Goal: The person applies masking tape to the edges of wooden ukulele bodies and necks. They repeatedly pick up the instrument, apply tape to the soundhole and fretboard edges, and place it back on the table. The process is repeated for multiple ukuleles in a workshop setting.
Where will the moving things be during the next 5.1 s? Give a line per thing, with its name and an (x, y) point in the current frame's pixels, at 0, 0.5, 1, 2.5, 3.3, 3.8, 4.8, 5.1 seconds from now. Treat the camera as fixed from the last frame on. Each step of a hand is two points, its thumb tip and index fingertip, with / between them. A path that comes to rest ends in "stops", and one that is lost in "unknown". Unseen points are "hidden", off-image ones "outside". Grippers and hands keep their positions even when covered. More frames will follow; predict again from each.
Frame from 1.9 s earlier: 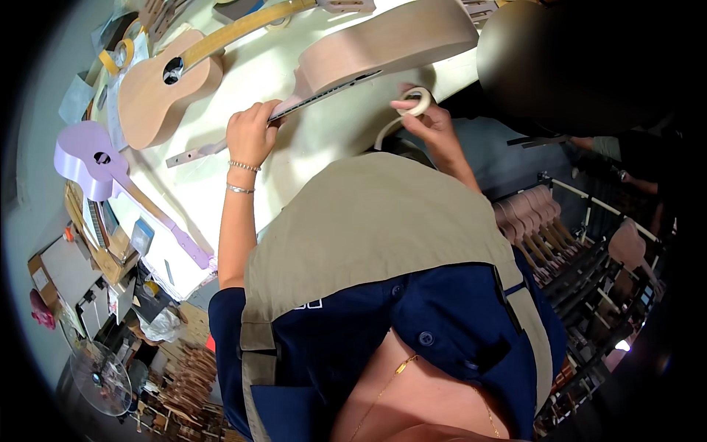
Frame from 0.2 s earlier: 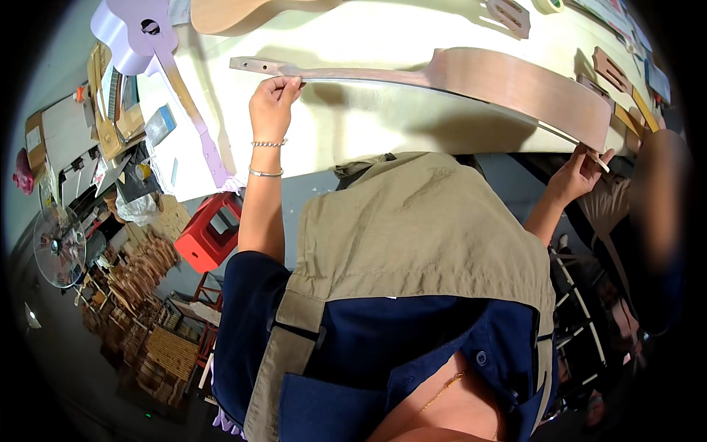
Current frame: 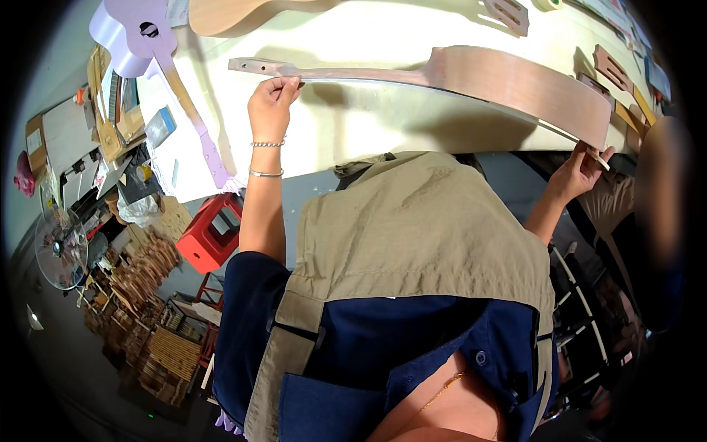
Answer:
unpainted wooden ukulele: (470, 76) (468, 74) (477, 74) (574, 76) hidden hidden hidden hidden
narrow masking tape roll: (598, 159) (595, 156) (592, 153) (608, 136) hidden hidden hidden hidden
left hand: (295, 78)/(292, 83) (297, 89)/(301, 82) (306, 93)/(328, 76) (581, 116)/(629, 37) (475, 137)/(535, 197) (443, 139)/(510, 220) (491, 197)/(568, 207) (500, 142)/(590, 172)
right hand: (581, 147)/(608, 151) (579, 144)/(606, 149) (573, 138)/(603, 145) (586, 113)/(624, 136) unknown

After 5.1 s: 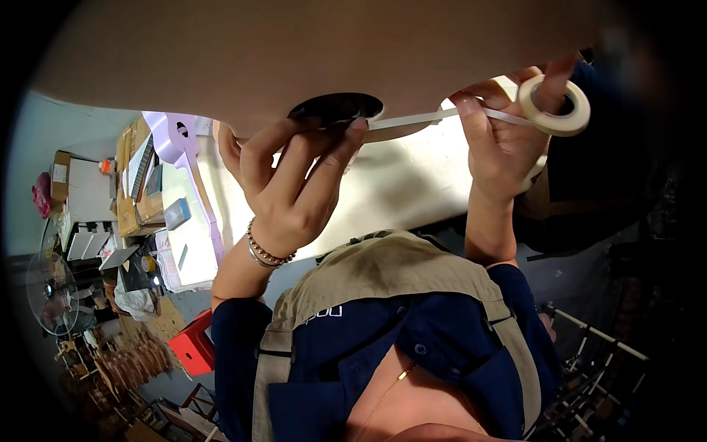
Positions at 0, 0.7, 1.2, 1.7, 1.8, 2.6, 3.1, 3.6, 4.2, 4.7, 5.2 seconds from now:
unpainted wooden ukulele: (331, 77) (264, 173) (296, 180) (302, 182) stops
narrow masking tape roll: (553, 105) (355, 167) (370, 175) (367, 195) (328, 215) (378, 188) (381, 182) (472, 175) (470, 175) stops
left hand: (340, 145)/(355, 126) (281, 198)/(264, 200) (308, 198)/(302, 201) (307, 203)/(300, 203) (304, 205)/(299, 204) (311, 201)/(303, 200) (301, 205)/(298, 202) (296, 209)/(296, 203) (313, 212)/(317, 198) (332, 216)/(339, 190) (408, 206)/(428, 184)
right hand: (464, 102)/(557, 48) (346, 191)/(336, 146) (339, 200)/(362, 150) (354, 197)/(342, 180) (312, 209)/(296, 203) (365, 197)/(371, 162) (363, 192)/(379, 155) (457, 173)/(477, 156) (452, 175)/(477, 156) (449, 175)/(474, 157) (446, 175)/(470, 157)

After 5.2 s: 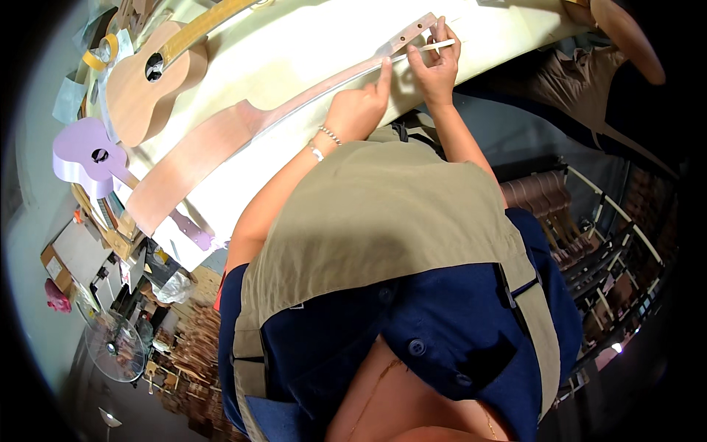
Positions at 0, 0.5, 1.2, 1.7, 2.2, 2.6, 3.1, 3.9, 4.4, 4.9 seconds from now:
unpainted wooden ukulele: (226, 133) (219, 140) (216, 157) (222, 160) (222, 158) (213, 162) (84, 158) (152, 44) (154, 53) (154, 53)
narrow masking tape roll: (437, 45) (437, 48) (455, 48) (466, 49) (466, 49) (466, 49) (466, 49) hidden hidden (465, 61)
left hand: (368, 101)/(386, 67) (375, 68)/(368, 64) (329, 99)/(325, 87) (371, 100)/(357, 80) (253, 150)/(237, 131) (205, 186)/(178, 176) (224, 72)/(225, 99) (261, 7)/outside (277, 87)/(283, 72) (336, 25)/(339, 13)
right hand: (409, 47)/(437, 18) (402, 50)/(434, 22) (426, 66)/(429, 25) (382, 93)/(367, 56) (391, 90)/(371, 57) (388, 94)/(376, 72) outside outside (410, 68)/(423, 66) (451, 62)/(450, 62)

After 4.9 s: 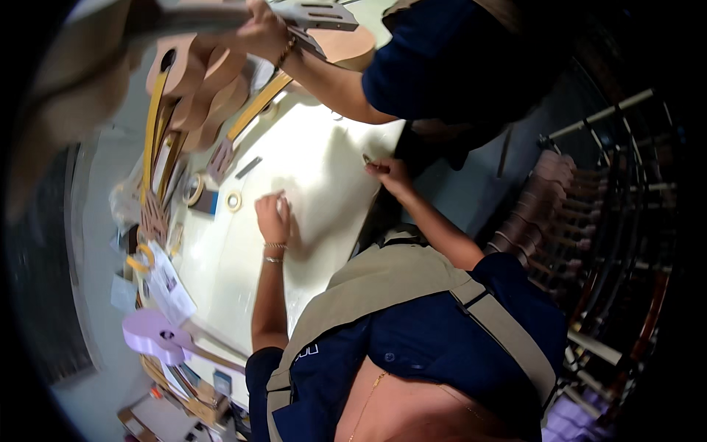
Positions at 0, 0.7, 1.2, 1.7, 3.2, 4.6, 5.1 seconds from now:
narrow masking tape roll: (369, 162) (432, 173) (408, 171) (298, 218) (320, 103) (313, 113) (317, 125)
unpainted wooden ukulele: (315, 53) (297, 59) (275, 108) (253, 219) (268, 212) (269, 211) (275, 199)
left hand: (284, 201)/(281, 192) (257, 90)/(255, 96) (251, 174)/(242, 164) (263, 267)/(251, 256) (248, 318)/(253, 316) (274, 259)/(265, 247) (283, 225)/(277, 212)
right hand: (366, 170)/(367, 169) (430, 166)/(419, 170) (393, 185)/(385, 180) (302, 233)/(290, 221) (317, 114)/(316, 81) (308, 129)/(310, 92) (309, 142)/(317, 107)

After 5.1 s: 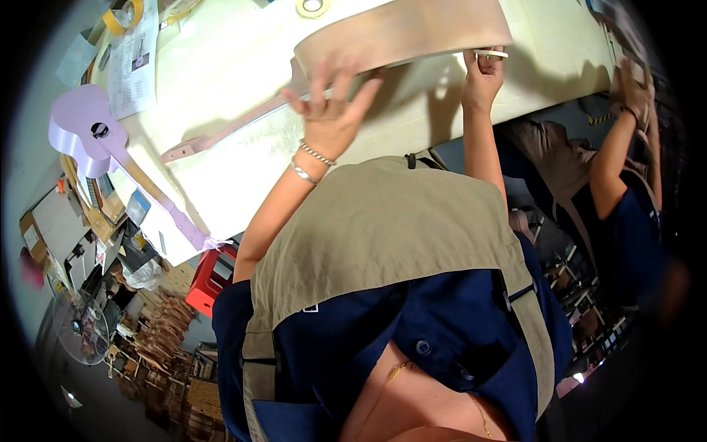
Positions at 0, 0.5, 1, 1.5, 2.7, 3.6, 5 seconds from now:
narrow masking tape roll: (490, 53) (535, 47) (668, 181) (660, 181) hidden (262, 154) (361, 122)
unpainted wooden ukulele: (353, 42) (388, 1) (64, 249) (76, 229) (91, 239) (103, 214) (248, 132)
left hand: (362, 89)/(378, 76) (386, 53)/outside (195, 255)/(144, 295) (180, 235)/(162, 265) (200, 236)/(200, 245) (174, 237)/(142, 268) (260, 161)/(255, 156)
right hand: (462, 49)/(496, 35) (480, 34)/(547, 23) unknown

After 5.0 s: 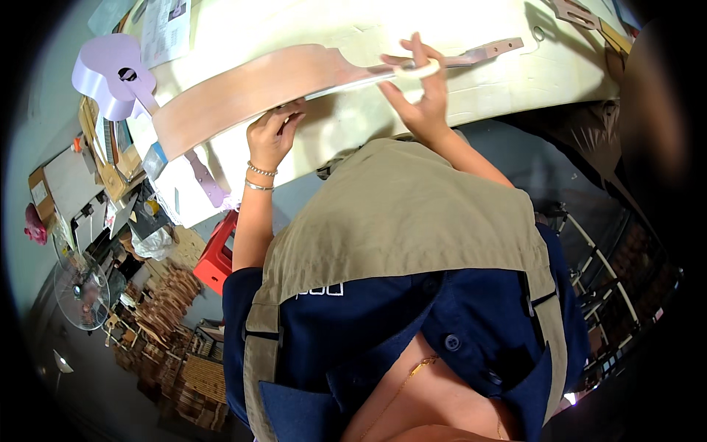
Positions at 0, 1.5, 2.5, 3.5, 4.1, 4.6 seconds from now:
narrow masking tape roll: (416, 70) (519, 64) (550, 121) (540, 79) stops
unpainted wooden ukulele: (293, 75) (308, 72) (291, 75) (282, 87) (264, 51) outside
left hand: (298, 113)/(294, 106) (397, 102)/(416, 68) (453, 65)/(444, 62) (404, 81)/(399, 57) (188, 71)/(172, 57) unknown
right hand: (391, 81)/(408, 39) (499, 59)/(518, 43) (533, 104)/(546, 102) (449, 76)/(451, 41) (449, 53)/(444, 32) (445, 33)/(459, 12)

